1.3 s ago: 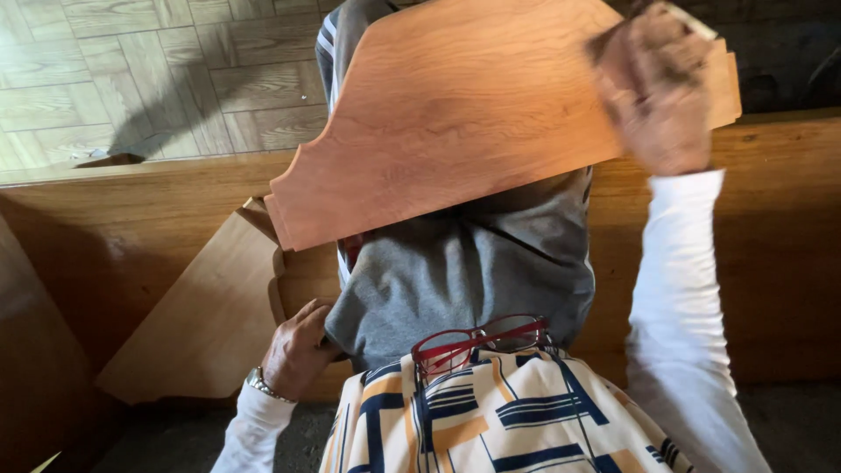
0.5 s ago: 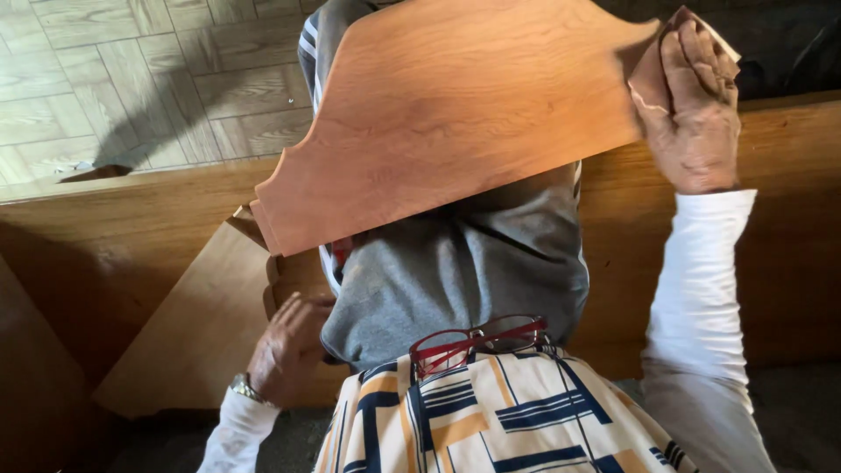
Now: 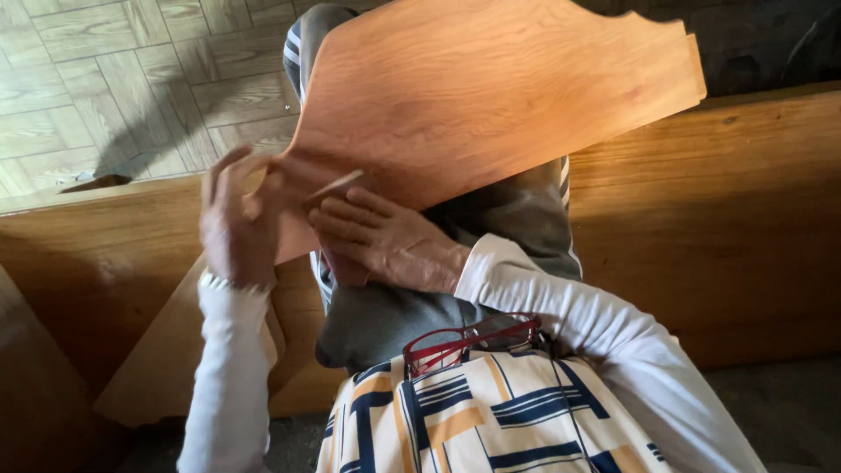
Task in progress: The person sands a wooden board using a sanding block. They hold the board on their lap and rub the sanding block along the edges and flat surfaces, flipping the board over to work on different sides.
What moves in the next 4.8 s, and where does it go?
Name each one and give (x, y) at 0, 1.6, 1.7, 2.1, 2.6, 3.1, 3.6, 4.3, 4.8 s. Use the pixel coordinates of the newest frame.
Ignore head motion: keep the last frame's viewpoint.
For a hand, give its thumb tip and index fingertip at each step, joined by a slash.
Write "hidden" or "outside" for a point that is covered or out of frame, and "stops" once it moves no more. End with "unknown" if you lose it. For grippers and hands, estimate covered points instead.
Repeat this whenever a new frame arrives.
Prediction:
shaped wooden board: (473, 99) (471, 126) (482, 126) (528, 96) (481, 160) (452, 161) (456, 168) (458, 166) (476, 169)
reddish folded sandpaper: (344, 221) (610, 57) (669, 74) (782, 69) (653, 73) (623, 65) (608, 160) (625, 140) (767, 123)
left hand: (273, 178)/(268, 159) (441, 52)/(371, 51) (435, 78)/(365, 69) (467, 126)/(394, 68) (468, 193)/(419, 153) (452, 200)/(410, 164) (453, 210)/(416, 173) (457, 214)/(427, 169) (460, 231)/(434, 182)
right hand: (340, 250)/(319, 231) (555, 85)/(597, 23) (665, 45)/(675, 33) (788, 89)/(797, 55) (633, 111)/(653, 40) (622, 153)/(632, 62) (594, 198)/(624, 119) (587, 207)/(631, 108) (757, 161)/(742, 86)

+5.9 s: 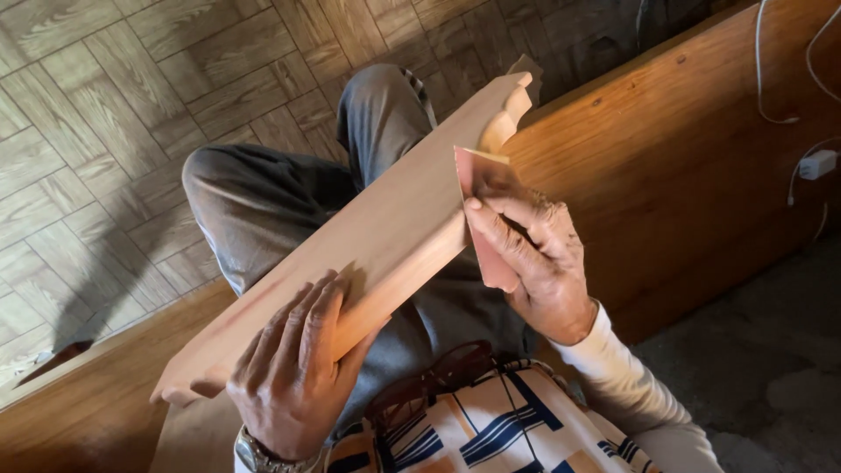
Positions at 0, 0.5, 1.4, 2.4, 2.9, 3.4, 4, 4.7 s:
shaped wooden board: (368, 247) (383, 242) (382, 242) (390, 236) (389, 236) (403, 229) stops
reddish folded sandpaper: (486, 217) (510, 205) (505, 200) (505, 197) (499, 178) (538, 166) (505, 239) (497, 255)
right hand: (482, 221)/(482, 224) (514, 235)/(511, 190) (493, 212)/(491, 195) (493, 217)/(483, 201) (489, 193)/(490, 174) (539, 189)/(537, 161) (499, 277)/(494, 217) (494, 306)/(483, 243)

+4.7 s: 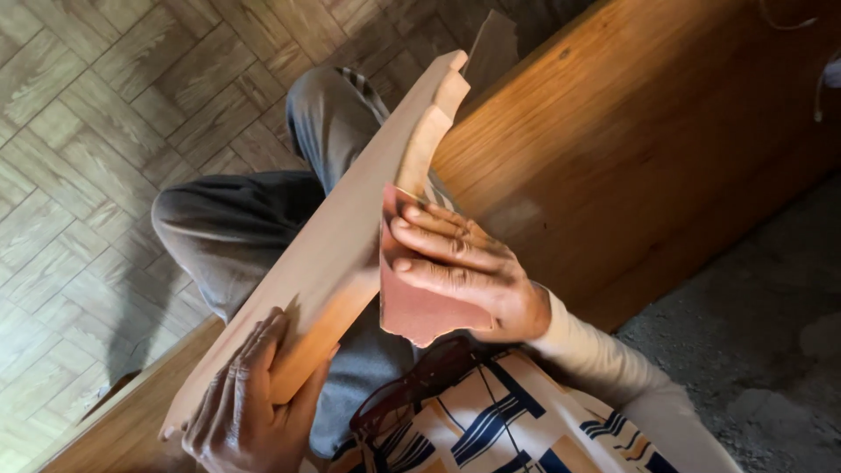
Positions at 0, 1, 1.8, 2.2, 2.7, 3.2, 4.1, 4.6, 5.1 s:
shaped wooden board: (335, 256) (322, 264) (309, 278) (292, 274) (298, 257) (291, 266) (297, 283) (314, 271) (324, 282)
reddish folded sandpaper: (423, 269) (426, 201) (427, 214) (563, 71) outside outside (412, 4) (436, 9) outside
left hand: (330, 331)/(281, 318) (327, 342)/(282, 323) (326, 356)/(283, 331) (314, 362)/(271, 329) (307, 356)/(272, 318) (339, 229)/(349, 172) (370, 161)/(388, 103) (339, 303)/(336, 264) (219, 393)/(224, 359)
right hand: (428, 323)/(404, 261) (448, 219)/(407, 182) (428, 258)/(410, 213) (538, 100)/(577, 54) outside (422, 5)/outside (408, 22)/(397, 8) (427, 28)/(432, 5) (438, 13)/(449, 18)

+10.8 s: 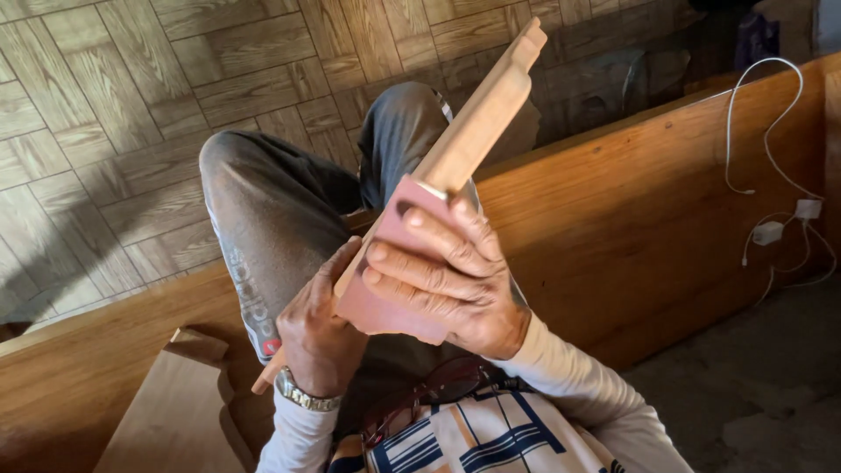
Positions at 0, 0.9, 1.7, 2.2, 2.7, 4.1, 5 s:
shaped wooden board: (414, 204) (394, 197) (428, 204) (443, 204) (445, 197) (471, 124) (461, 147)
reddish folded sandpaper: (407, 263) (425, 181) (485, 229) (636, 101) (561, 19) (562, 1) (528, 79)
left hand: (360, 284)/(354, 245) (371, 271)/(333, 235) (389, 291)/(382, 249) (408, 305)/(391, 262) (392, 295)/(395, 256) (471, 176)/(512, 129) (438, 231)/(425, 152)
right hand: (475, 241)/(442, 205) (482, 137)/(431, 132) (556, 195)/(492, 189) (603, 122)/(615, 87) (539, 56)/(552, 46) (545, 29)/outside (527, 101)/(524, 61)

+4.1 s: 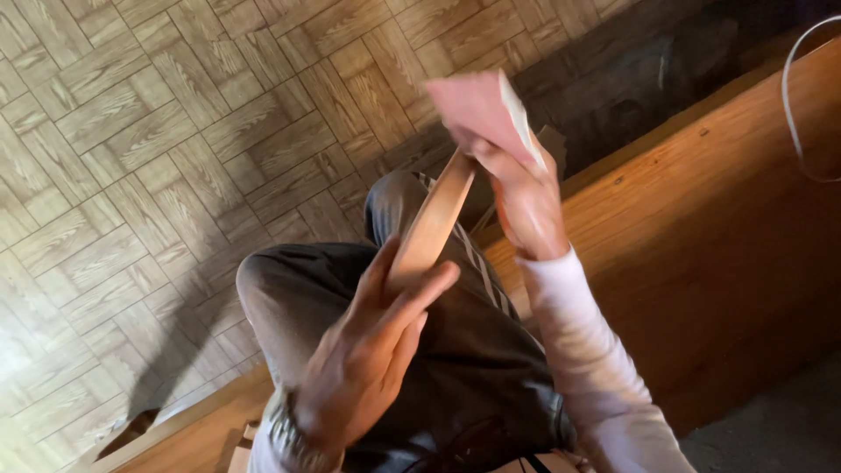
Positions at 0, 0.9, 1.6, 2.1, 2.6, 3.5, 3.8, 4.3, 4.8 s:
shaped wooden board: (414, 263) (421, 270) (412, 272) (411, 267) (410, 273) (463, 240) (454, 222) (412, 240) (419, 255)
reddish folded sandpaper: (486, 118) (475, 191) (441, 256) (444, 253) (474, 187) (440, 115) (422, 117) (384, 107) (419, 119)
left hand: (417, 318)/(443, 272) (409, 360)/(381, 290) (407, 360)/(377, 292) (401, 356)/(374, 288) (399, 356)/(369, 292) (448, 314)/(429, 247) (455, 257)/(476, 193) (402, 222)/(379, 176) (455, 205)/(437, 199)
right hand: (476, 147)/(480, 116) (479, 211)/(467, 176) (443, 302)/(426, 265) (442, 299)/(428, 262) (466, 198)/(460, 171) (449, 128)/(405, 103) (433, 128)/(394, 105) (393, 120)/(357, 92) (422, 134)/(387, 106)

